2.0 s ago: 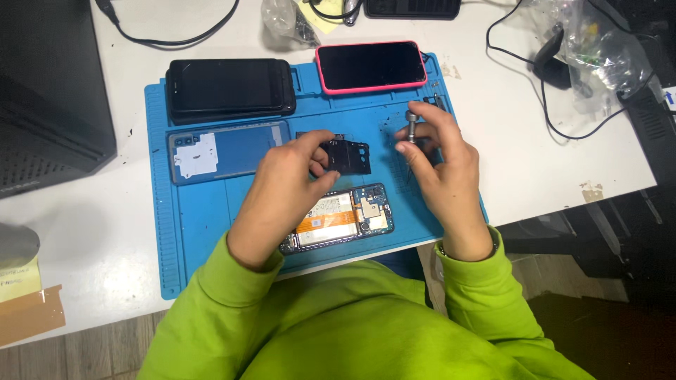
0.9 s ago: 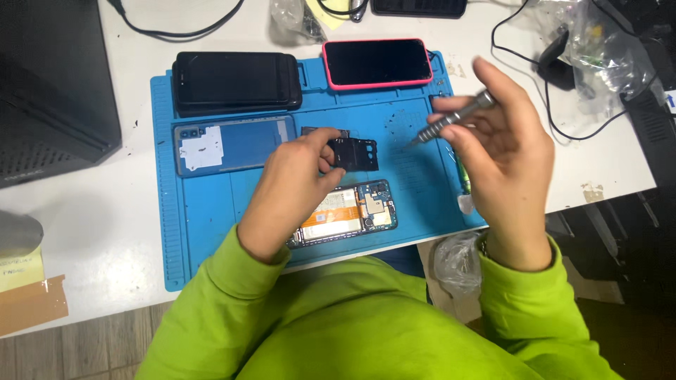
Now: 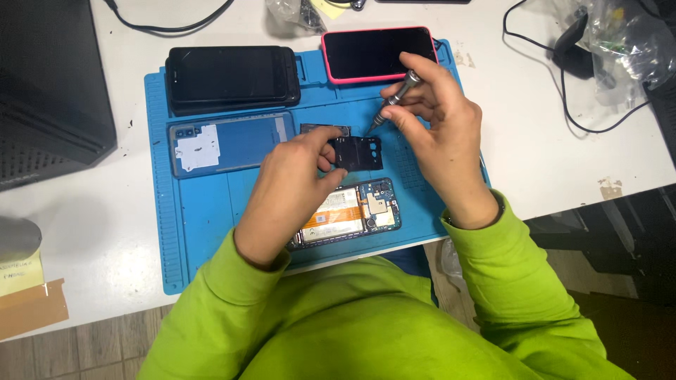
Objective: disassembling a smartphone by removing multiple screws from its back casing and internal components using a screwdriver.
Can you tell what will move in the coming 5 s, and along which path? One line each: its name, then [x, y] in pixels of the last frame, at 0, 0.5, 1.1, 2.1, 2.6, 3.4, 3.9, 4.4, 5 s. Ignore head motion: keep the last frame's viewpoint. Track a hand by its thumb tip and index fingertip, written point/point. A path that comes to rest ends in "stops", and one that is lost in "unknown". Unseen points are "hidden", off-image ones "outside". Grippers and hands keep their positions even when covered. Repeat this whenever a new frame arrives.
silver precision screwdriver: [394, 100] [393, 100] [393, 101] [394, 101] [394, 101] [388, 107] [377, 113] [376, 114] [381, 110]
right hand: [384, 108]/[402, 58] [383, 109]/[401, 59] [384, 110]/[403, 59] [384, 109]/[403, 59] [384, 109]/[402, 60] [378, 114]/[400, 68] [368, 121]/[386, 76] [367, 122]/[383, 79] [371, 119]/[391, 73]

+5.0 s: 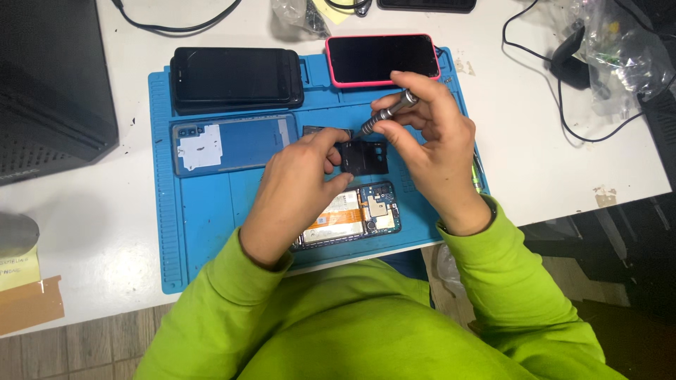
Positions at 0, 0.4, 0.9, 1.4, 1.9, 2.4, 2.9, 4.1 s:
silver precision screwdriver: [386, 114] [377, 132] [380, 132] [379, 133] [378, 137] stops
right hand: [375, 122]/[396, 78] [367, 141]/[377, 90] [368, 139]/[380, 91] [368, 142]/[378, 93] [365, 148]/[378, 100] [371, 147]/[372, 102] stops

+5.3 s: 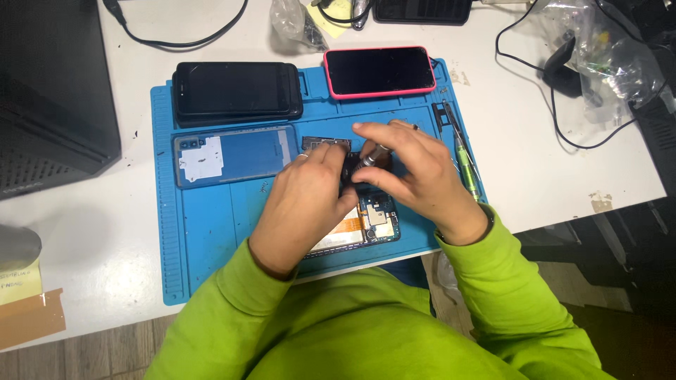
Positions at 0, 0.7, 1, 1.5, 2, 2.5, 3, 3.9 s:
silver precision screwdriver: [365, 166] [410, 128] [383, 145] [378, 149] stops
right hand: [351, 172]/[354, 125] [404, 130]/[432, 73] [374, 153]/[391, 101] [369, 157]/[383, 107] [368, 156]/[380, 107] [370, 156]/[383, 108] [371, 156]/[384, 107] [372, 155]/[375, 110]

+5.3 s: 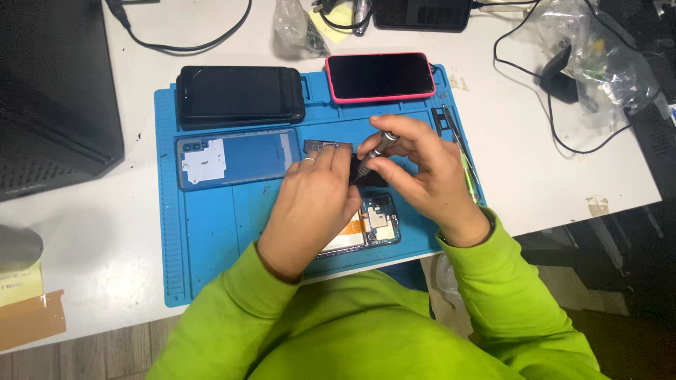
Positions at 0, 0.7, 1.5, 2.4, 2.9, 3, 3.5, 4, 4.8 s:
silver precision screwdriver: [375, 154] [375, 153] [375, 155] [376, 153] [376, 153] [376, 153] [411, 132] [414, 154] [407, 154]
left hand: [350, 188]/[345, 150] [350, 188]/[346, 152] [350, 189]/[345, 154] [352, 189]/[347, 152] [352, 189]/[345, 152] [353, 189]/[346, 152] [352, 189]/[347, 149] [354, 182]/[349, 145] [361, 188]/[362, 145]
right hand: [371, 162]/[375, 118] [371, 160]/[375, 118] [370, 163]/[376, 119] [372, 160]/[375, 118] [372, 160]/[375, 118] [372, 159]/[376, 117] [408, 137]/[431, 87] [392, 184]/[387, 142] [392, 184]/[385, 143]

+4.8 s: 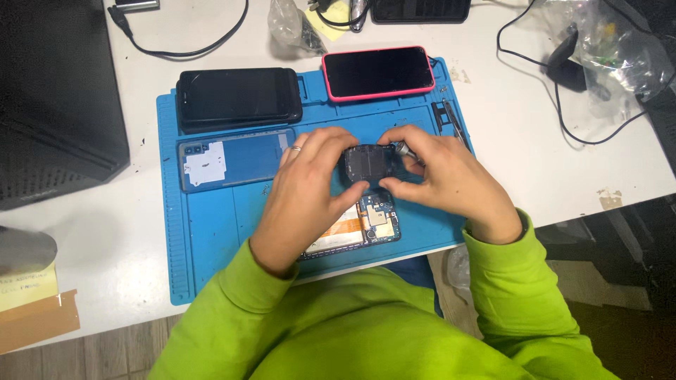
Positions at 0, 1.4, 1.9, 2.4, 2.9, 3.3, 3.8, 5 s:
silver precision screwdriver: [405, 151] [416, 154] [387, 143] [382, 150] [382, 150] [382, 151] [375, 157] [377, 157]
left hand: [359, 187]/[358, 143] [354, 179]/[352, 140] [355, 182]/[353, 146] [354, 183]/[351, 149] [354, 183]/[350, 150] [353, 183]/[351, 151] [356, 191]/[350, 164] [354, 189]/[352, 158]
right hand: [391, 182]/[382, 141] [404, 170]/[419, 124] [382, 154]/[406, 105] [375, 163]/[399, 119] [374, 163]/[398, 120] [375, 164]/[398, 122] [371, 171]/[384, 127] [373, 170]/[388, 127]

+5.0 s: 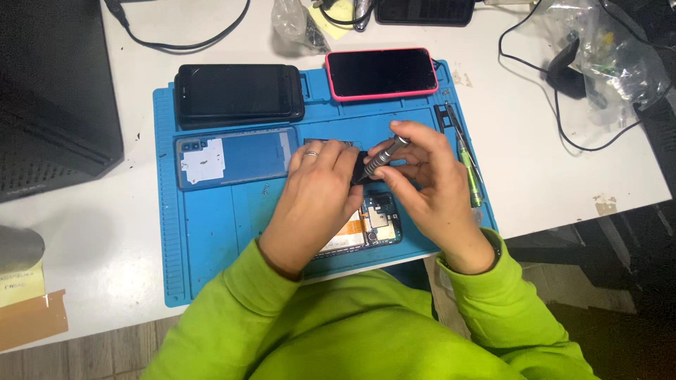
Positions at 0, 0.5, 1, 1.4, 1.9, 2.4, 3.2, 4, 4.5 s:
silver precision screwdriver: [382, 157] [374, 167] [380, 167] [371, 168] [432, 138] [487, 134] [485, 137] [561, 174] [461, 186]
black plastic motherboard cover with camera cutouts: [367, 167] [365, 168] [368, 167] [367, 168] [372, 161] [367, 138] [365, 123] [440, 205] [429, 195]
left hand: [356, 190]/[354, 158] [354, 193]/[355, 154] [357, 195]/[356, 156] [355, 193]/[355, 159] [357, 185]/[362, 144] [334, 136]/[344, 142] [335, 139]/[337, 148] [408, 196]/[432, 191] [329, 241]/[330, 198]
right hand: [378, 171]/[395, 128] [373, 177]/[374, 137] [366, 177]/[386, 139] [376, 179]/[373, 145] [421, 149]/[468, 103] [481, 137]/[561, 106] [480, 141]/[558, 110] [565, 180]/[638, 158] [451, 193]/[497, 147]

